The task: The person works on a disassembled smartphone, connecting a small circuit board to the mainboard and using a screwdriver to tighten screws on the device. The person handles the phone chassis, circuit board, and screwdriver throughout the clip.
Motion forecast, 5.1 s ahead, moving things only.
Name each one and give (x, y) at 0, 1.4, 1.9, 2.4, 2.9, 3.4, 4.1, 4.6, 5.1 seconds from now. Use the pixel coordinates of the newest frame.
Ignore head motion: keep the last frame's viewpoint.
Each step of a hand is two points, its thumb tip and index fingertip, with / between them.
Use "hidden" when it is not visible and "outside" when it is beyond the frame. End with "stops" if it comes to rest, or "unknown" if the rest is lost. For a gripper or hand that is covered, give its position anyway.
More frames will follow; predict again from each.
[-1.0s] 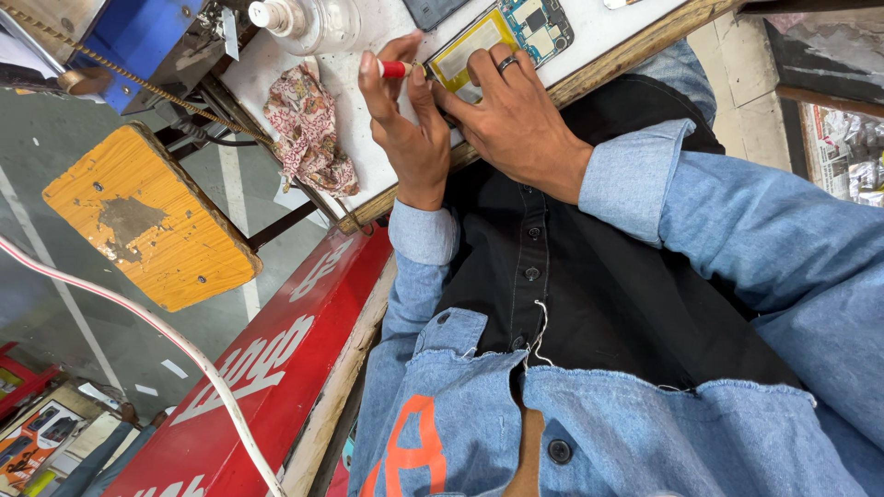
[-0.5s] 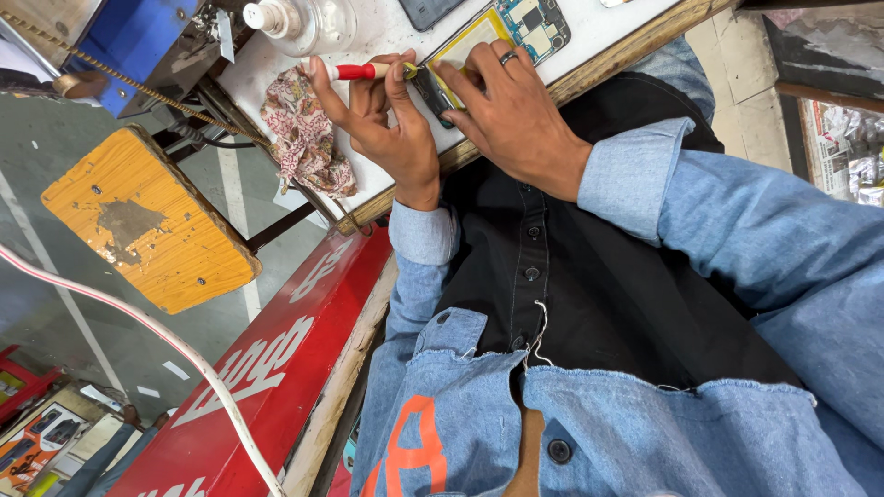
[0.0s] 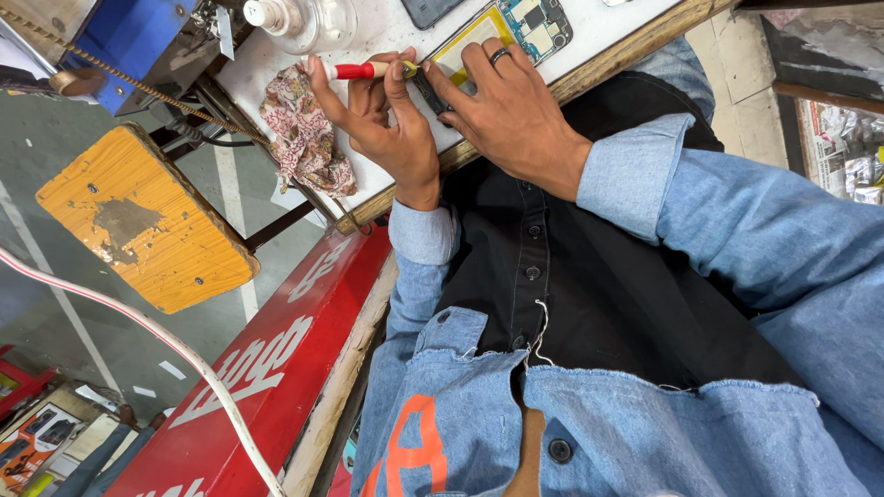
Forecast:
red-handled screwdriver: (376, 70) (384, 71) (385, 71) (407, 69) stops
left hand: (391, 63)/(306, 55) (399, 63)/(323, 57) (401, 63)/(328, 55) (417, 62)/(375, 48) (415, 67)/(382, 51) (413, 63)/(373, 47) (414, 60)/(371, 40) (413, 60)/(369, 42) (414, 64)/(375, 49)
right hand: (444, 123)/(426, 64) (447, 121)/(436, 83) stops

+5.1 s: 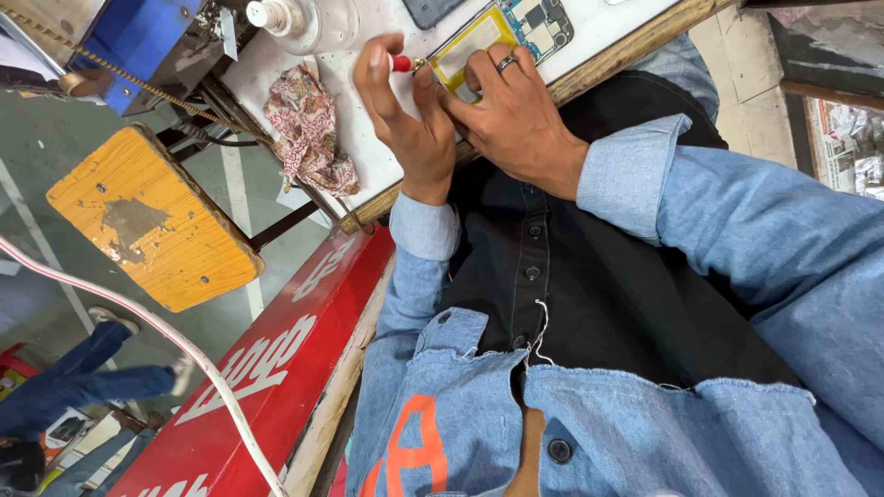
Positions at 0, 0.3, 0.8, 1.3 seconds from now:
right hand: (453, 116)/(436, 87) (452, 119)/(433, 85) (449, 117)/(437, 85) (446, 121)/(430, 67)

